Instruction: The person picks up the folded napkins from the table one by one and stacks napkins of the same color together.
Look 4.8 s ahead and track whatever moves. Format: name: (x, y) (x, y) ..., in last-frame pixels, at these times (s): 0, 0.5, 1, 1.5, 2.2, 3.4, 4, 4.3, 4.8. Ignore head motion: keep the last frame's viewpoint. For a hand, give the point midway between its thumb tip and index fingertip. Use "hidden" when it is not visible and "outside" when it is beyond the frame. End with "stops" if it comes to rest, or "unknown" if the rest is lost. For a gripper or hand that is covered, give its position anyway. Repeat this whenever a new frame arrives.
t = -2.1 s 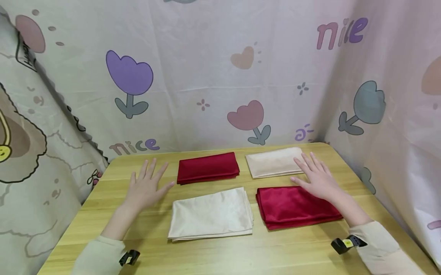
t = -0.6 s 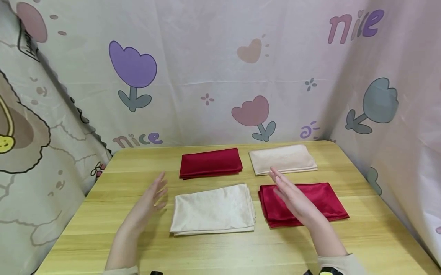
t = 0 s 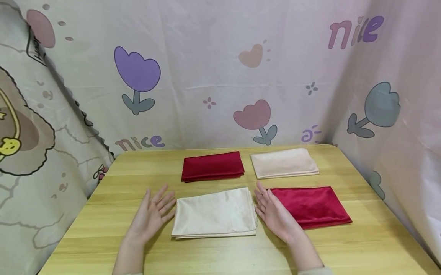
left hand: (152, 189) (150, 190) (155, 192) (167, 196) (165, 196) (181, 206) (189, 214) stops
right hand: (259, 188) (257, 191) (258, 191) (255, 192) (244, 193) (230, 206) (228, 212) (231, 211) (232, 209)

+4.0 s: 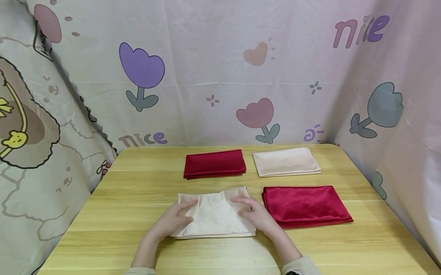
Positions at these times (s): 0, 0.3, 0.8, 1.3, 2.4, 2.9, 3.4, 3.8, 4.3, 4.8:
folded cream satin napkin: (214, 213) (214, 214) (214, 212) (215, 205) (219, 193) (226, 191) (233, 188) (238, 185) (245, 179) (252, 173)
left hand: (191, 210) (189, 209) (190, 210) (187, 206) (192, 195) (197, 192) (205, 191) (210, 188) (216, 182) (223, 174)
right hand: (230, 208) (233, 208) (234, 206) (235, 202) (241, 193) (248, 191) (256, 188) (261, 184) (266, 178) (273, 172)

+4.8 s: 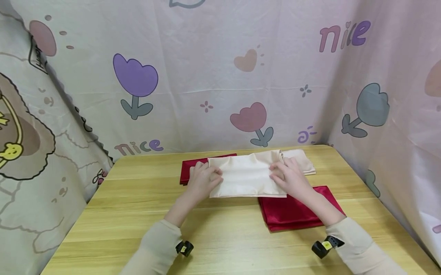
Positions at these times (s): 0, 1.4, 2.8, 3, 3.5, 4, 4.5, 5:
folded cream satin napkin: (247, 176) (267, 166) (279, 158) (280, 157) (280, 157) (281, 158) (279, 159) (278, 161)
left hand: (218, 178) (240, 166) (254, 159) (256, 157) (258, 158) (258, 159) (256, 161) (255, 165)
right hand: (268, 174) (287, 165) (297, 158) (298, 155) (298, 154) (298, 154) (298, 153) (295, 155)

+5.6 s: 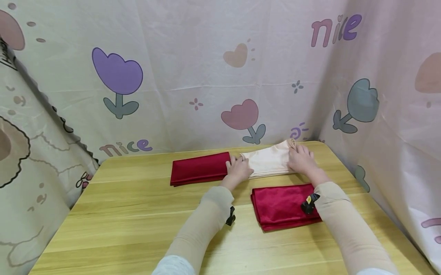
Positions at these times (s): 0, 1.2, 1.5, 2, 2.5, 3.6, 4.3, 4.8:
right hand: (287, 157) (297, 156) (299, 156) unknown

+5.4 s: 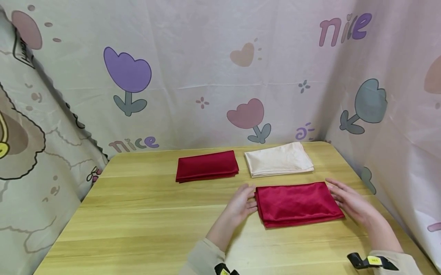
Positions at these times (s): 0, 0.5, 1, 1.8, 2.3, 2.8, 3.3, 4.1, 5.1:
folded red satin napkin: (298, 205) (299, 205) (299, 205) (298, 205) (299, 206) (295, 202) (291, 197) (281, 192) (264, 192)
left hand: (248, 187) (252, 190) (274, 199) (275, 208) (273, 207) (269, 201) (267, 196) (256, 190) (238, 189)
right hand: (327, 184) (326, 184) (317, 188) (312, 203) (312, 202) (312, 198) (309, 194) (300, 192) (284, 192)

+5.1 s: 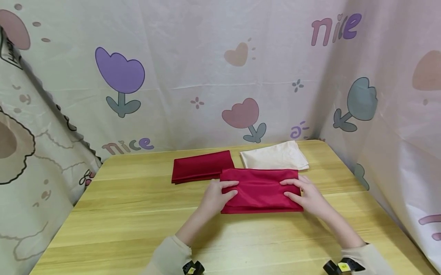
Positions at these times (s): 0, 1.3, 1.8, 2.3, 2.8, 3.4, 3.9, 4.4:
folded red satin napkin: (260, 191) (237, 180) (228, 176) (220, 173) (213, 169) (210, 165) (207, 160) (204, 158)
left hand: (234, 189) (210, 178) (202, 174) (194, 171) (189, 167) (185, 163) (182, 159) (179, 155)
right hand: (281, 191) (257, 181) (246, 176) (238, 171) (232, 167) (228, 162) (225, 158) (221, 154)

